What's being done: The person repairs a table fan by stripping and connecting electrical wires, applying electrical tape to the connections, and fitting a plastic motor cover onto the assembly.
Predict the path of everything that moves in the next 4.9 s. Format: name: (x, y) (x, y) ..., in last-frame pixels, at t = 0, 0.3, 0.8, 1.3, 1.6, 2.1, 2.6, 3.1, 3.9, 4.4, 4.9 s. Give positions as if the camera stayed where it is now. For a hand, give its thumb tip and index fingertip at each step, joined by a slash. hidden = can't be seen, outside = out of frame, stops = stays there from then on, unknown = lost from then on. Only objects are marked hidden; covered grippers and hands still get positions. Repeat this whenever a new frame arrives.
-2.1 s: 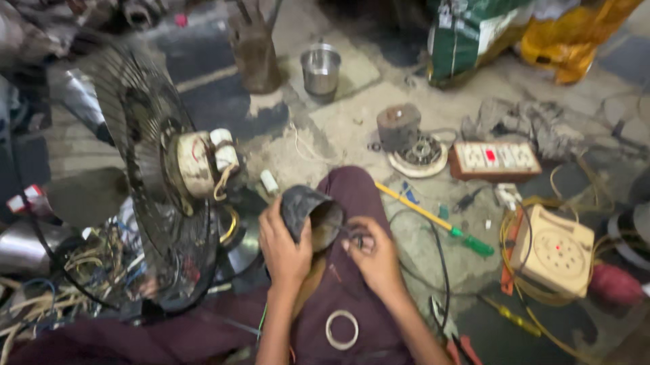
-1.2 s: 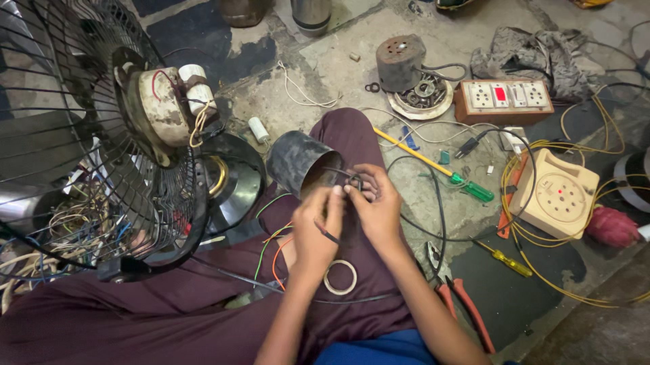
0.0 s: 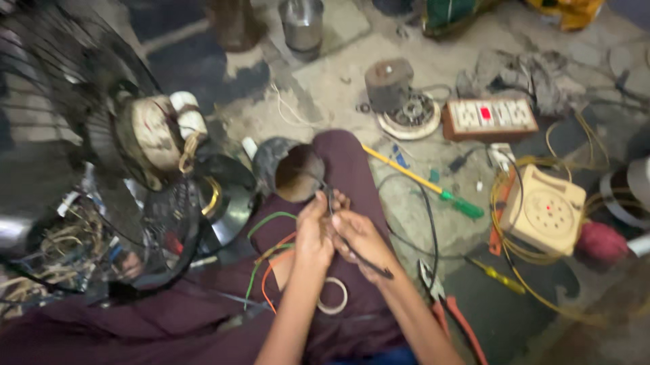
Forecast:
black power cable: (329, 201) (329, 197) (328, 198) (331, 197) (323, 188) (323, 185) (337, 196) (335, 203) (340, 202) (338, 213) (349, 195)
left hand: (320, 192)/(333, 195) (319, 193)/(332, 196) (318, 193)/(331, 197) (315, 180)/(331, 182) (319, 182)/(320, 167) (307, 164)/(317, 160) (319, 171)/(321, 163) (306, 167)/(319, 164) (307, 158)/(313, 160) (300, 167)/(313, 166) (250, 198)/(240, 183)
right hand: (336, 217)/(335, 231) (335, 219)/(334, 230) (333, 220)/(333, 231) (338, 216)/(338, 200) (338, 180)/(323, 176) (335, 173)/(323, 181) (344, 183)/(332, 197) (347, 185)/(338, 200) (346, 190)/(335, 204) (344, 224)/(337, 206) (359, 172)/(353, 158)

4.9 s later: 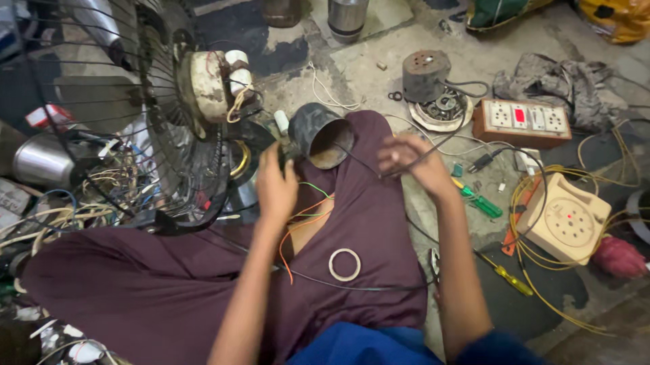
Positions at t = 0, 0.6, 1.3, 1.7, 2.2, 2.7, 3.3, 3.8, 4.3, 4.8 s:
dark cylindrical motor cover: (321, 136) (379, 125) (418, 148) (403, 163) (408, 157) (408, 171) (475, 171) outside outside outside
black power cable: (381, 175) (312, 144) (358, 135) (391, 224) (417, 182) (428, 206) (394, 165) (345, 129) (271, 74) outside
left hand: (287, 159)/(281, 143) (297, 157)/(308, 144) (342, 153)/(341, 131) (352, 149)/(368, 137) (357, 155)/(370, 145) (358, 167)/(368, 155) (362, 164)/(366, 153) outside (141, 6)/(140, 3) (239, 18)/outside
right hand: (394, 156)/(390, 142) (404, 130)/(381, 88) (438, 160)/(433, 110) (415, 180)/(412, 133) (412, 191)/(422, 183) (415, 177)/(407, 154) (493, 179)/(488, 126) outside outside outside

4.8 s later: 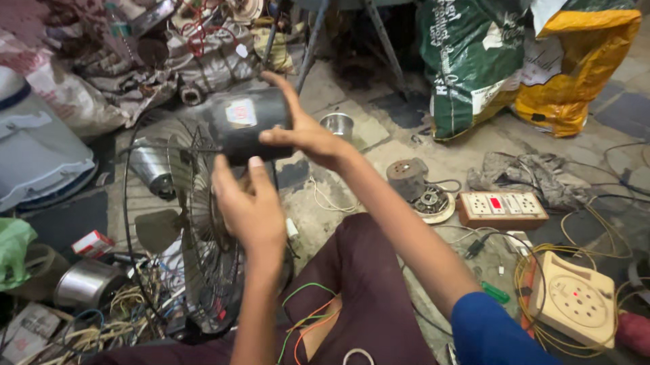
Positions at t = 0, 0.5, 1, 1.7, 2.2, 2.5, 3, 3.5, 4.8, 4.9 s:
dark cylindrical motor cover: (249, 125) (341, 149) (354, 181) (378, 195) (361, 212) (360, 236) (306, 290) (304, 284) stops
black power cable: (198, 150) (297, 161) (306, 195) (364, 191) (375, 200) (350, 229) (290, 296) (306, 287) (294, 276) (297, 277)
left hand: (257, 161)/(221, 153) (335, 192)/(311, 168) (229, 164)/(272, 166) (325, 284)/(315, 268) (303, 283)/(299, 276) (310, 293)/(284, 270) (317, 277)/(324, 276) (331, 297)/(332, 302) (291, 280)/(287, 276) (292, 280)/(288, 277)
right hand: (264, 138)/(266, 75) (359, 150)/(351, 109) (386, 188)/(365, 134) (420, 192)/(397, 174) (392, 209)/(369, 197) (391, 236)/(381, 221) (349, 286)/(347, 275) (297, 287)/(292, 275) (301, 272)/(300, 261) (302, 270)/(302, 261)

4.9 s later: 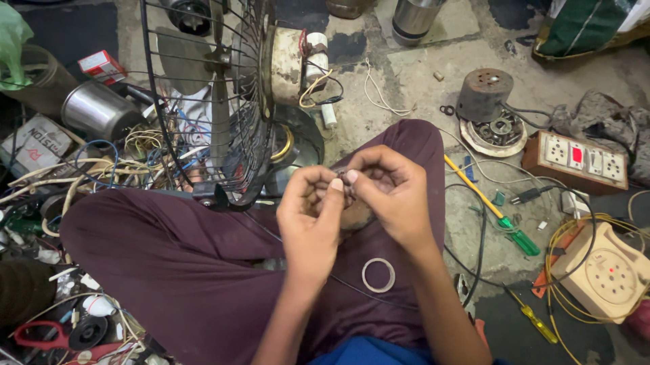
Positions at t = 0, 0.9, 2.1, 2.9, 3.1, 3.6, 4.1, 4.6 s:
black power cable: (343, 179) (344, 172) (379, 209) (386, 214) (396, 219) (379, 232) (380, 216) (344, 205)
left hand: (339, 182)/(334, 177) (333, 177)/(337, 177) (373, 213)/(373, 217) (377, 218)/(372, 214) (385, 226)/(380, 222) (376, 230)/(377, 240) (375, 212)/(381, 213) (339, 194)/(341, 206)
right hand: (351, 173)/(352, 163) (377, 177)/(374, 155) (392, 205)/(391, 197) (395, 219)/(390, 215) (402, 224)/(404, 222) (433, 177)/(431, 161) (442, 259)/(451, 247) (572, 278)/(572, 289)

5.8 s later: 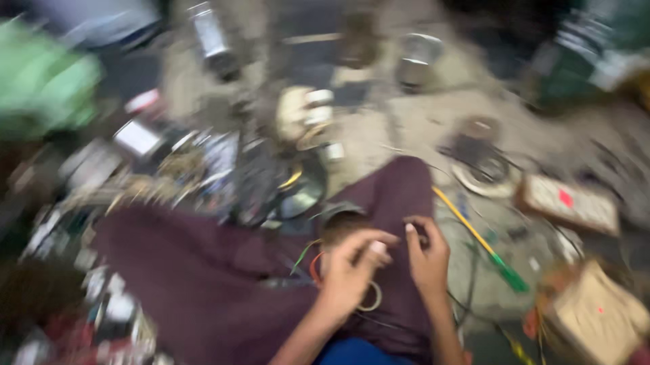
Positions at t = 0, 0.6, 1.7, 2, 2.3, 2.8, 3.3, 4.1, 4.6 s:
dark cylindrical motor cover: (343, 226) (343, 226) (343, 226) (343, 226) (343, 226) (236, 276) (194, 307) (253, 303) (286, 278)
black power cable: (386, 246) (354, 288) (308, 315) (324, 321) (278, 308) (140, 268) (111, 307) (223, 282) (279, 270)
bunch of green, orange and yellow wires: (310, 262) (310, 262) (310, 262) (310, 262) (310, 262) (318, 243) (398, 133) (440, 147) (440, 147)
red-handled wire stripper: hidden hidden (279, 244) (279, 244) (279, 244) (279, 244) (279, 244) (338, 254) (392, 264)
left hand: (379, 249)/(387, 243) (350, 290)/(356, 281) (301, 321)/(307, 314) (317, 326)/(323, 320) (253, 308)/(269, 297) (16, 299)/(34, 300) outside (126, 274)/(149, 260) (265, 245)/(271, 239)
right hand: (410, 229)/(408, 224) (364, 222)/(360, 220) (278, 247)/(272, 240) (264, 240)/(271, 238) (280, 198)/(279, 192) (301, 288)/(296, 277) (371, 155)/(370, 162) (289, 258)/(291, 246) (407, 278)/(394, 261)

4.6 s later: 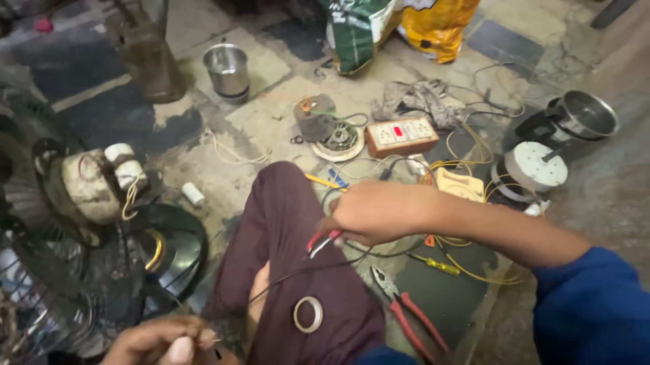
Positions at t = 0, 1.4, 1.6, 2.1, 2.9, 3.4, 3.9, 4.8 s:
dark cylindrical motor cover: (225, 330) outside stops
black power cable: (208, 333) (206, 288) (207, 284) (219, 279) (216, 281) (226, 290) (208, 280) (214, 270)
red-handled wire stripper: (323, 241) (258, 263) (268, 261) (260, 256) (268, 255) (277, 260) (265, 257) (270, 269)
left hand: (175, 319)/(179, 307) (195, 295)/(202, 278) (198, 292)/(201, 272) (205, 286)/(209, 279) (223, 295)/(204, 282) (239, 286)/(205, 303) (210, 264)/(201, 308) (214, 265)/(209, 285)
right hand: (341, 250)/(322, 241) (258, 281)/(237, 255) (260, 285)/(234, 248) (258, 281)/(230, 243) (268, 278)/(248, 254) (276, 286)/(254, 264) (268, 295)/(241, 262) (272, 294)/(245, 251)

